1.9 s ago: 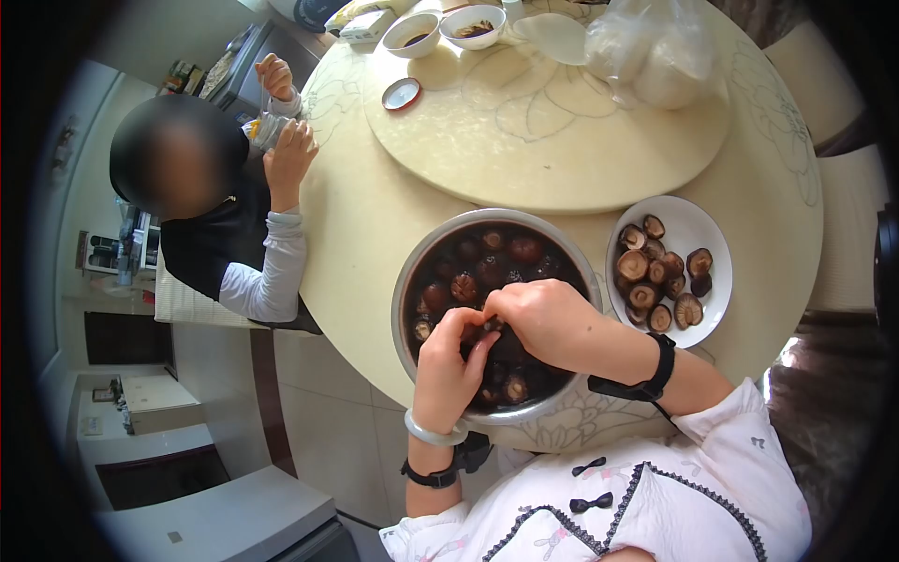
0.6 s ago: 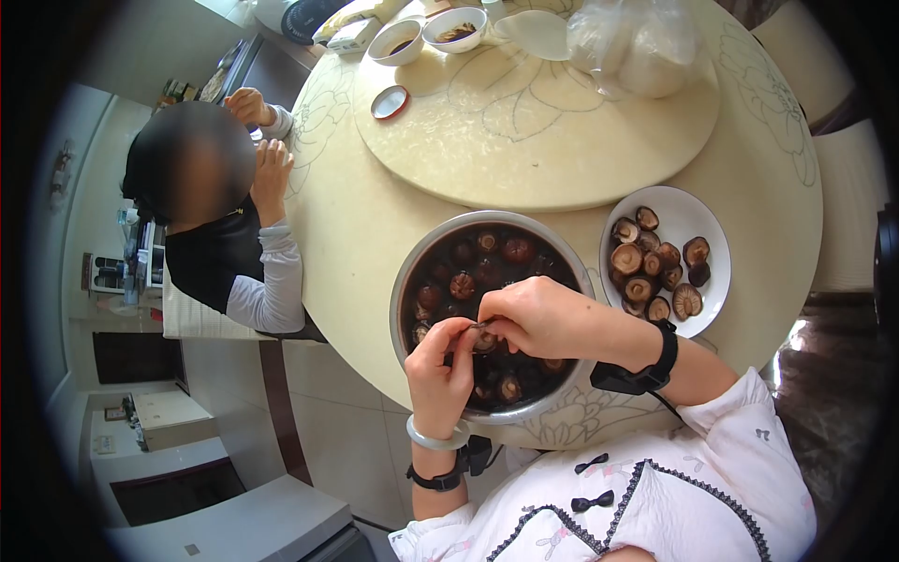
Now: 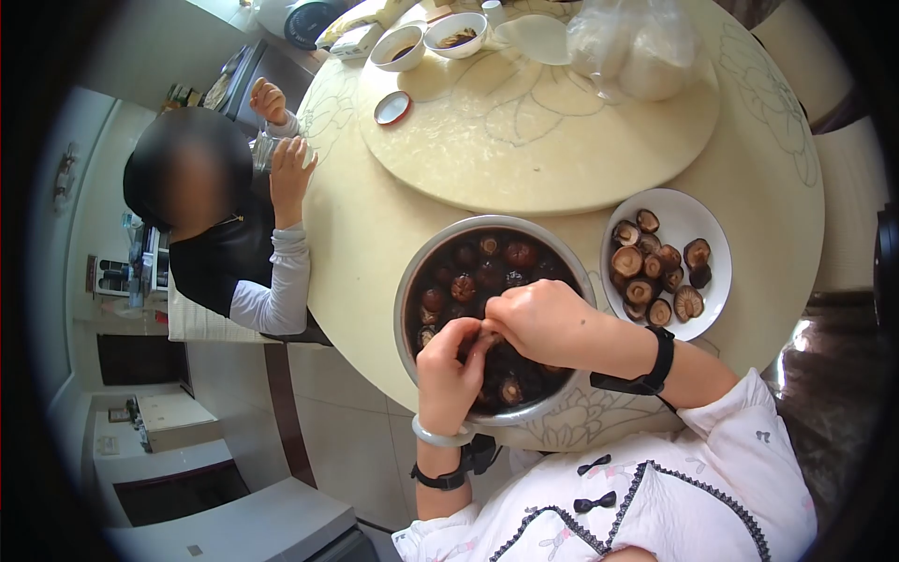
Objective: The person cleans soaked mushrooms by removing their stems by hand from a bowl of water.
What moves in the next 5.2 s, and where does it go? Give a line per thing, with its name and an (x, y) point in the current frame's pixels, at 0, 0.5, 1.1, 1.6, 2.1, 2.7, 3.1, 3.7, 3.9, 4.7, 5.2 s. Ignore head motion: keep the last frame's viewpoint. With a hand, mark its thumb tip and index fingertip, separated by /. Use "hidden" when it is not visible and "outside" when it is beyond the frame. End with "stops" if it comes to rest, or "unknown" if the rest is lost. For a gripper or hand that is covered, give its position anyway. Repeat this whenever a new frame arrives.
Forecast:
brown soaked shiitake mushroom: (490, 334) (480, 344) (492, 329) (489, 329) (482, 327) (479, 332) (483, 328) (487, 320) (482, 319) (504, 313) (491, 327)
left hand: (482, 340)/(481, 328) (468, 329)/(468, 325) (485, 342)/(483, 311) (483, 332)/(472, 318) (470, 333)/(470, 314) (491, 336)/(475, 323) (476, 328)/(474, 319) (481, 327)/(474, 318) (472, 331)/(474, 314) (499, 324)/(498, 315) (479, 328)/(481, 319)
right hand: (493, 327)/(505, 322) (494, 340)/(492, 328) (500, 326)/(506, 314) (491, 345)/(499, 330) (487, 324)/(492, 326) (484, 326)/(490, 328) (491, 329)/(491, 316) (504, 322)/(500, 314) (488, 327)/(489, 318) (513, 330)/(512, 320) (484, 349)/(497, 317)

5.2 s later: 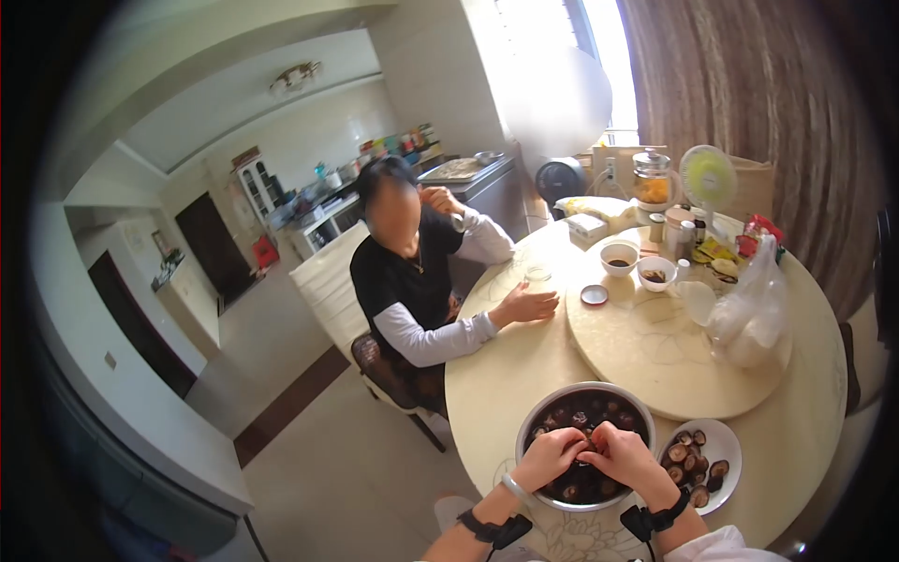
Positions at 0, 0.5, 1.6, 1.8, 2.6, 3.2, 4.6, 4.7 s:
brown soaked shiitake mushroom: (589, 447) (579, 449) (582, 449) (585, 450) (595, 450) (592, 455) (564, 461) (568, 456)
right hand: (578, 456)/(596, 443) (587, 447)/(585, 449) (587, 449)/(594, 447) (588, 451)/(593, 447) (599, 445)/(598, 440) (598, 456)/(596, 453) stops

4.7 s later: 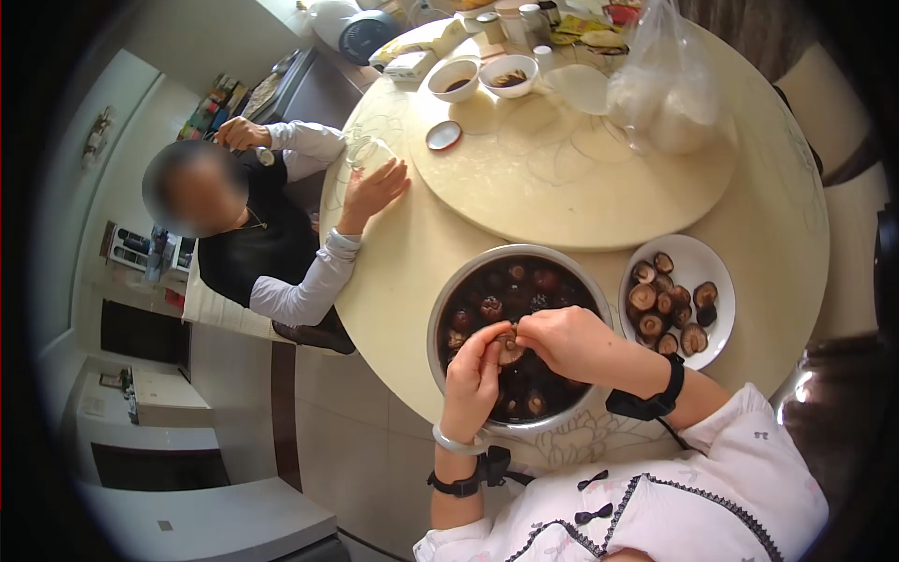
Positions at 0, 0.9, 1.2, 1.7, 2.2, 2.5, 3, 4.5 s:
brown soaked shiitake mushroom: (508, 347) (510, 356) (515, 335) (615, 299) (684, 331) stops
brown soaked shiitake mushroom: hidden hidden hidden hidden (491, 341) (505, 345) (513, 354) (513, 358)
left hand: (500, 343)/(505, 331) (504, 355)/(502, 342) (478, 349)/(479, 333) (504, 349)/(488, 320) (485, 343)/(485, 317) (497, 354)/(497, 327) (505, 342)/(503, 335) (499, 350)/(495, 340)
right hand: (527, 345)/(527, 340) (519, 346)/(524, 342) (537, 336)/(546, 331) (622, 292)/(629, 283) (516, 350)/(525, 331) (523, 350)/(525, 340) (524, 350)/(528, 347) (522, 358)/(524, 353)

